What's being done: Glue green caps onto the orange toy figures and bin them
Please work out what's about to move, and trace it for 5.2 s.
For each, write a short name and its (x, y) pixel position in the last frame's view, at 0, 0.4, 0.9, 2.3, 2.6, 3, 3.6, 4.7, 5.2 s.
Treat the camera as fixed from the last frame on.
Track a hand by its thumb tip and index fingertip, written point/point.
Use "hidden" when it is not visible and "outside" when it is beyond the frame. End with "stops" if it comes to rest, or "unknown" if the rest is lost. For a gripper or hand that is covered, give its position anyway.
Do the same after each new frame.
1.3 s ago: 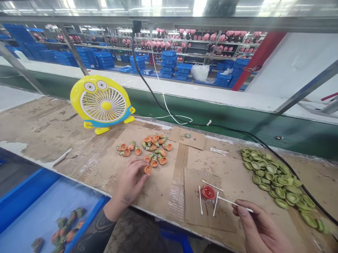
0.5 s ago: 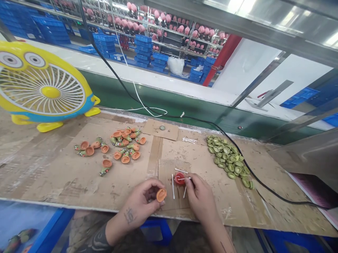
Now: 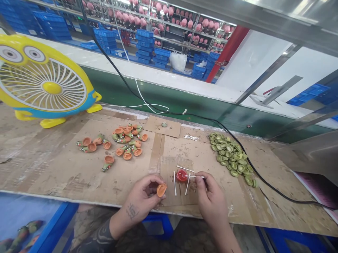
orange and green toy figure: (161, 190) (162, 192) (162, 192) (162, 185) (163, 185) (163, 182) (159, 181) (159, 185) (160, 186)
white cotton swab: (195, 176) (177, 191) (177, 188) (183, 184) (176, 186) (191, 178) (188, 176) (176, 187) (177, 183)
left hand: (166, 195)/(162, 187) (166, 195)/(165, 189) (166, 196)/(165, 189) (166, 190)/(163, 181) (166, 191)/(164, 182) (163, 186)/(164, 177) (162, 184)/(161, 175) (164, 191)/(163, 180) (165, 194)/(164, 181)
right hand: (197, 177)/(194, 177) (183, 189)/(178, 193) (181, 187)/(176, 193) (190, 184)/(184, 184) (181, 185)/(177, 187) (194, 179)/(190, 179) (191, 176)/(187, 176) (181, 186)/(176, 190) (183, 184)/(178, 184)

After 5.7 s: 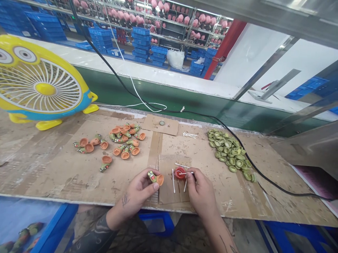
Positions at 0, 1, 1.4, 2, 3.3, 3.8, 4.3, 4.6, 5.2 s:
white cotton swab: (186, 173) (172, 178) (171, 177) (190, 179) stops
green cap: hidden hidden hidden hidden hidden hidden (214, 180) (220, 186) (217, 184)
right hand: (188, 172)/(184, 173) (176, 176)/(173, 181) (176, 176)/(172, 181) (192, 182)/(191, 181) unknown

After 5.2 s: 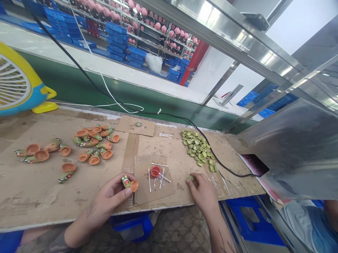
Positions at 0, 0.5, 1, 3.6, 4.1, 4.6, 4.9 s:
orange and green toy figure: (130, 184) (148, 197) (147, 201) hidden hidden outside outside
orange and green toy figure: (68, 171) (68, 171) (68, 171) (68, 171) (68, 171) (65, 172) (75, 176)
white cotton swab: (165, 178) (165, 178) (165, 178) (164, 177) (176, 170) (169, 172) (162, 170)
green cap: (190, 179) (169, 194) (153, 200) hidden hidden hidden hidden
left hand: (132, 185)/(135, 182) (150, 206)/(150, 192) (151, 210)/(151, 196) unknown
right hand: (190, 180)/(190, 175) (170, 200)/(170, 187) (154, 206)/(152, 194) (169, 179)/(166, 180) (179, 180)/(179, 177) (170, 175)/(168, 174) (162, 171)/(160, 172)

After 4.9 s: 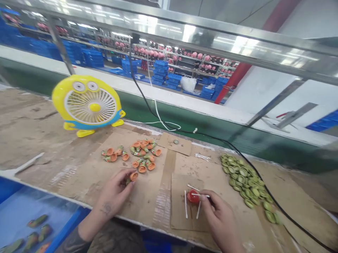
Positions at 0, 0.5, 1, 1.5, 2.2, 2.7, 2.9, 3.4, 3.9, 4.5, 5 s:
orange and green toy figure: (133, 177) (169, 205) (176, 210) (176, 209) (177, 205) (176, 202) (176, 202) (173, 194) (171, 197) (172, 199) (173, 200)
white cotton swab: (201, 195) (195, 194) (205, 202) (189, 210) (201, 195) (198, 203) (191, 205) (203, 196) (205, 197) (189, 203) (189, 201)
left hand: (132, 180)/(135, 172) (170, 210)/(171, 202) (176, 211)/(179, 208) (177, 211)/(179, 209) (177, 208)/(179, 202) (176, 208)/(177, 201) (176, 209)/(177, 201) (173, 202)/(177, 189) (174, 204)/(174, 193) (174, 206)/(174, 197) (176, 207)/(175, 198)
right hand: (202, 195)/(197, 196) (197, 192)/(192, 196) (209, 200)/(203, 201) (194, 206)/(188, 212) (203, 194)/(199, 197) (203, 203)/(198, 205) (195, 205)/(191, 205) (205, 195)/(201, 196) (207, 198)/(203, 199) (194, 204)/(189, 205) (193, 202)/(188, 204)

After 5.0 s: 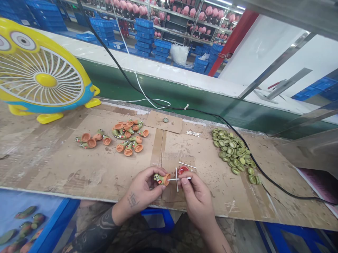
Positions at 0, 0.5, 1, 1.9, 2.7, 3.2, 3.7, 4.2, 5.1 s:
orange and green toy figure: (162, 179) (162, 176) (159, 175) (160, 176) (159, 176) (160, 174) (159, 179) (181, 207) (165, 226)
white cotton swab: (179, 179) (191, 171) (192, 172) (198, 174) (192, 177) stops
green cap: hidden hidden hidden hidden hidden (224, 177) (226, 186) (194, 209) (177, 223)
left hand: (166, 185)/(165, 177) (165, 181)/(164, 173) (163, 178)/(161, 171) (160, 173)/(163, 166) (163, 179)/(159, 162) (164, 177)/(158, 162) (164, 183)/(156, 165) (189, 221)/(184, 201) (176, 239)/(176, 230)
right hand: (183, 179)/(178, 180) (193, 171)/(189, 172) (193, 171)/(189, 172) (201, 175)/(198, 175) (222, 173)/(219, 171) (231, 176)/(223, 175) (225, 188)/(222, 179) (193, 221)/(193, 206) (181, 228)/(173, 231)

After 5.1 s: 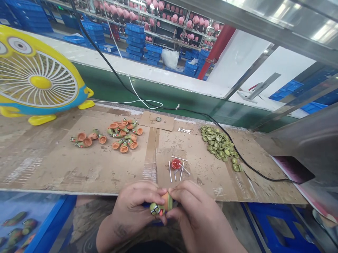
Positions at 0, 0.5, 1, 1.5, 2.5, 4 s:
orange and green toy figure: (160, 205) (155, 192) (171, 205) (179, 201) outside hidden
orange and green toy figure: (79, 137) (79, 137) (79, 137) (79, 137) (79, 137) (103, 155)
green cap: (170, 202) (166, 192) (175, 199) (181, 197) outside hidden
left hand: (170, 216)/(168, 205) (163, 204)/(157, 187) (169, 213)/(167, 202) (181, 202)/(180, 201) outside (115, 158)/(109, 149)
right hand: (174, 206)/(166, 207) (170, 203)/(166, 183) (170, 210)/(170, 198) (186, 205)/(178, 196) (188, 176)/(188, 170) (182, 164)/(178, 166)

